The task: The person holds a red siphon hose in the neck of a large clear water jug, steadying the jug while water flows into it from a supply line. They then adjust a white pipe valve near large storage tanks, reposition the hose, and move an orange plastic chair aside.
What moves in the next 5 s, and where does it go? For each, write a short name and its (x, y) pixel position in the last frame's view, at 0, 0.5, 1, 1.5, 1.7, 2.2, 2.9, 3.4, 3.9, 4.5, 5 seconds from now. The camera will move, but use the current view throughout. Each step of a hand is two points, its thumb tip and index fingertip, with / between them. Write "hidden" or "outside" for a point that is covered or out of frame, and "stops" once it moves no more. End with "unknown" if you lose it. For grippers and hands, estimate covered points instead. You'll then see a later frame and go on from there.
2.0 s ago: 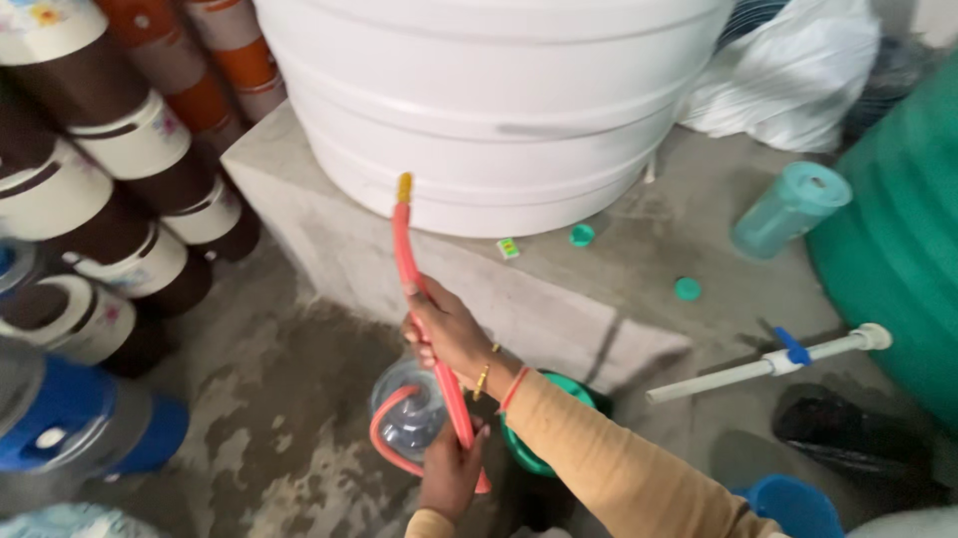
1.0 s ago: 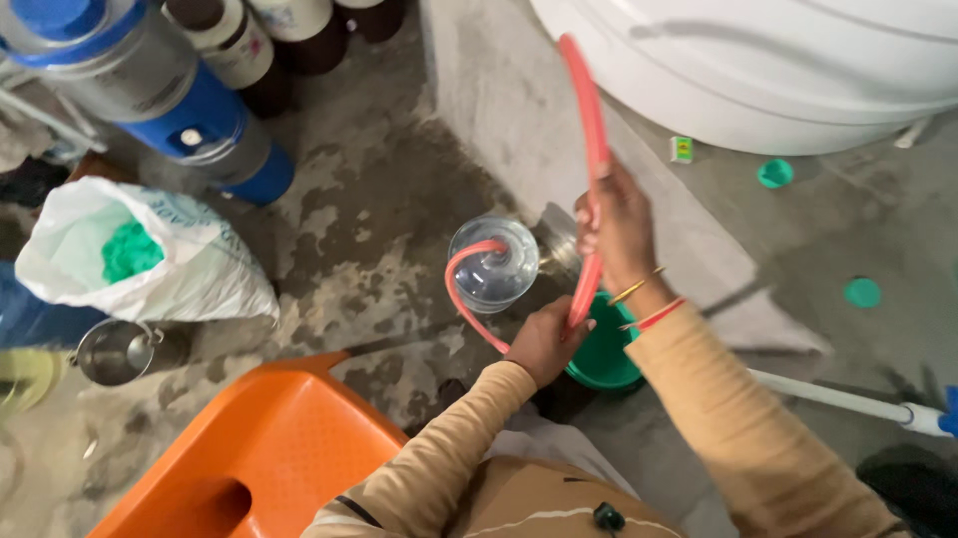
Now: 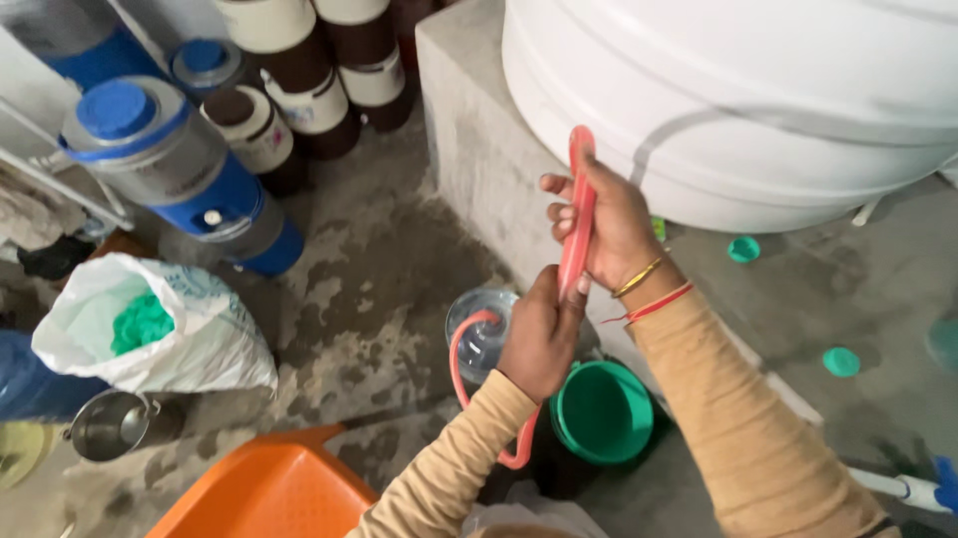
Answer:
red hose with yellow tip: (566, 299) (527, 382) (591, 349) (554, 415) (529, 421) (524, 450) (533, 467) (571, 473) (544, 435) (566, 435) (576, 438)
left hand: (584, 284)/(573, 293) (603, 230)/(585, 254) (615, 338)/(594, 345) (561, 423)/(555, 412) (535, 432)/(530, 421) (531, 447)/(537, 440) (597, 449)/(614, 425) (671, 449)/(667, 437) (667, 465)/(680, 448) (669, 447)/(682, 440) (684, 452)/(698, 446)
right hand: (587, 146)/(566, 149) (623, 95)/(583, 114) (634, 155)/(613, 168) (670, 277)/(651, 292) (679, 331)/(664, 323) (673, 417)/(657, 416) (653, 437)/(645, 440) (639, 447)/(643, 443) (637, 446)/(648, 439) (665, 436)/(661, 421) (688, 450)/(679, 428)

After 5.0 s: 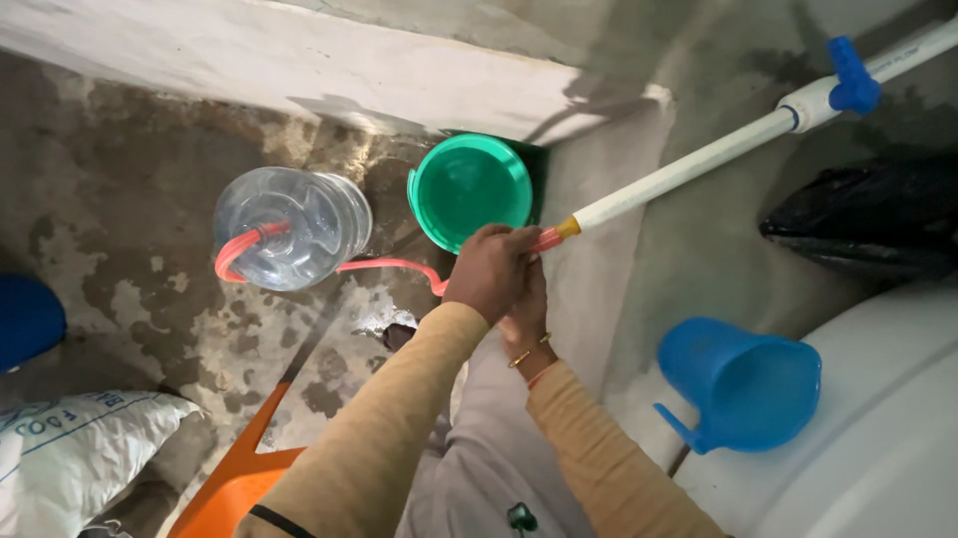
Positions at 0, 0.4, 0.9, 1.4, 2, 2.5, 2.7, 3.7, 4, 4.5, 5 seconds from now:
red hose with yellow tip: (439, 285) (438, 276) (401, 265) (378, 289) stops
orange plastic chair: (228, 490) (228, 490) (228, 490) (228, 490) (228, 490) (228, 490) (228, 490) (228, 490) (228, 490) (228, 490) outside
left hand: (530, 251)/(542, 229) (523, 254)/(523, 225) (308, 343)/(248, 322) (77, 500)/(35, 514) outside outside outside outside outside outside outside
right hand: (535, 239)/(511, 223) (492, 272)/(482, 278) (330, 302)/(333, 301) (65, 476)/(91, 439) outside outside outside outside outside outside outside

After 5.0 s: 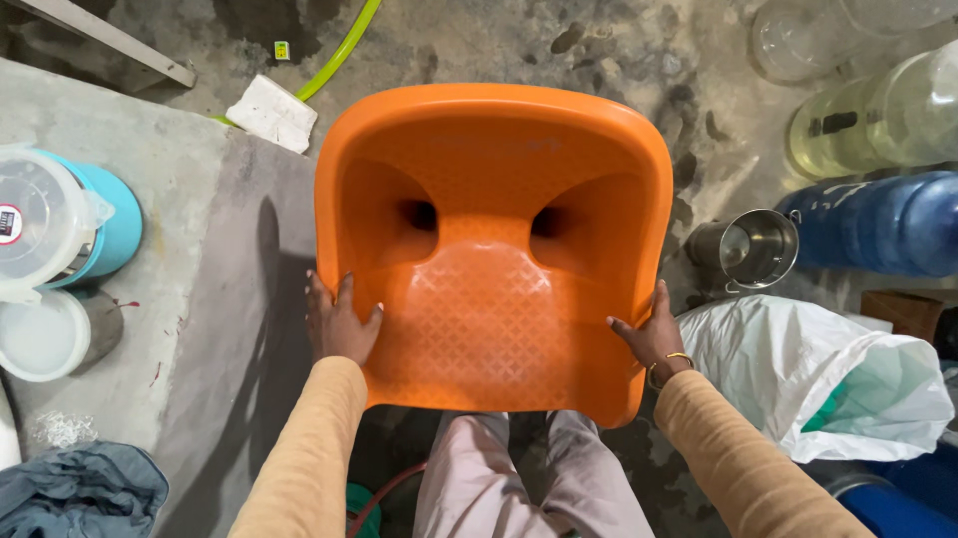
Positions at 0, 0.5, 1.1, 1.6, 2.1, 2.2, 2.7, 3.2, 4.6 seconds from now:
orange plastic chair: (488, 254) (488, 256) (518, 235) (601, 95) outside outside outside outside outside
left hand: (382, 305)/(348, 268) (372, 304)/(354, 285) (391, 284)/(365, 253) (436, 122)/(397, 92) outside outside outside outside outside
right hand: (608, 318)/(663, 277) (613, 317)/(635, 303) (657, 289)/(680, 272) (762, 182)/(839, 114) (876, 22)/(874, 15) outside outside outside outside

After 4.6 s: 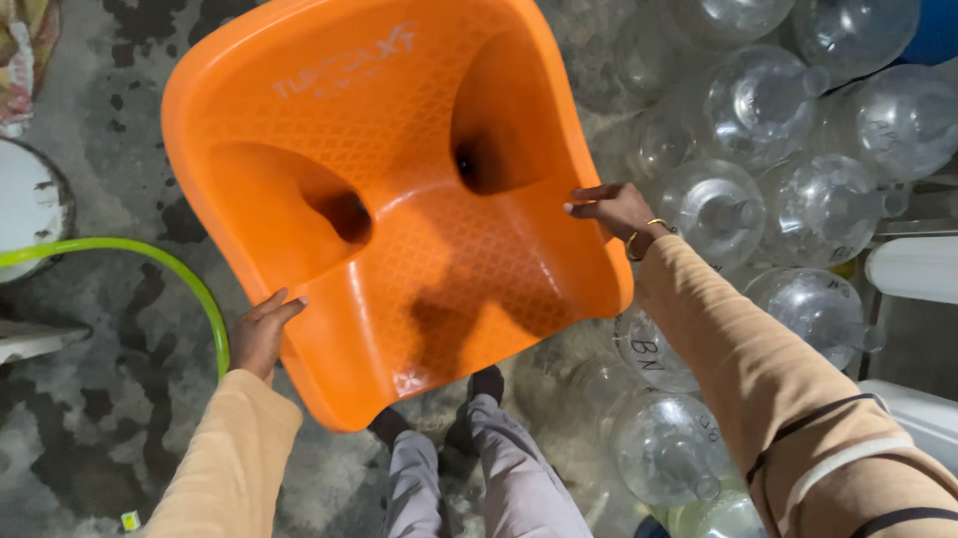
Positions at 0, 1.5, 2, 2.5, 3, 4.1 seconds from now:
orange plastic chair: (401, 202) (410, 177) (410, 177) hidden hidden hidden
left hand: (303, 298)/(290, 285) (279, 480)/(246, 442) outside outside outside outside
right hand: (567, 207)/(572, 196) (342, 427)/(336, 391) outside outside outside outside

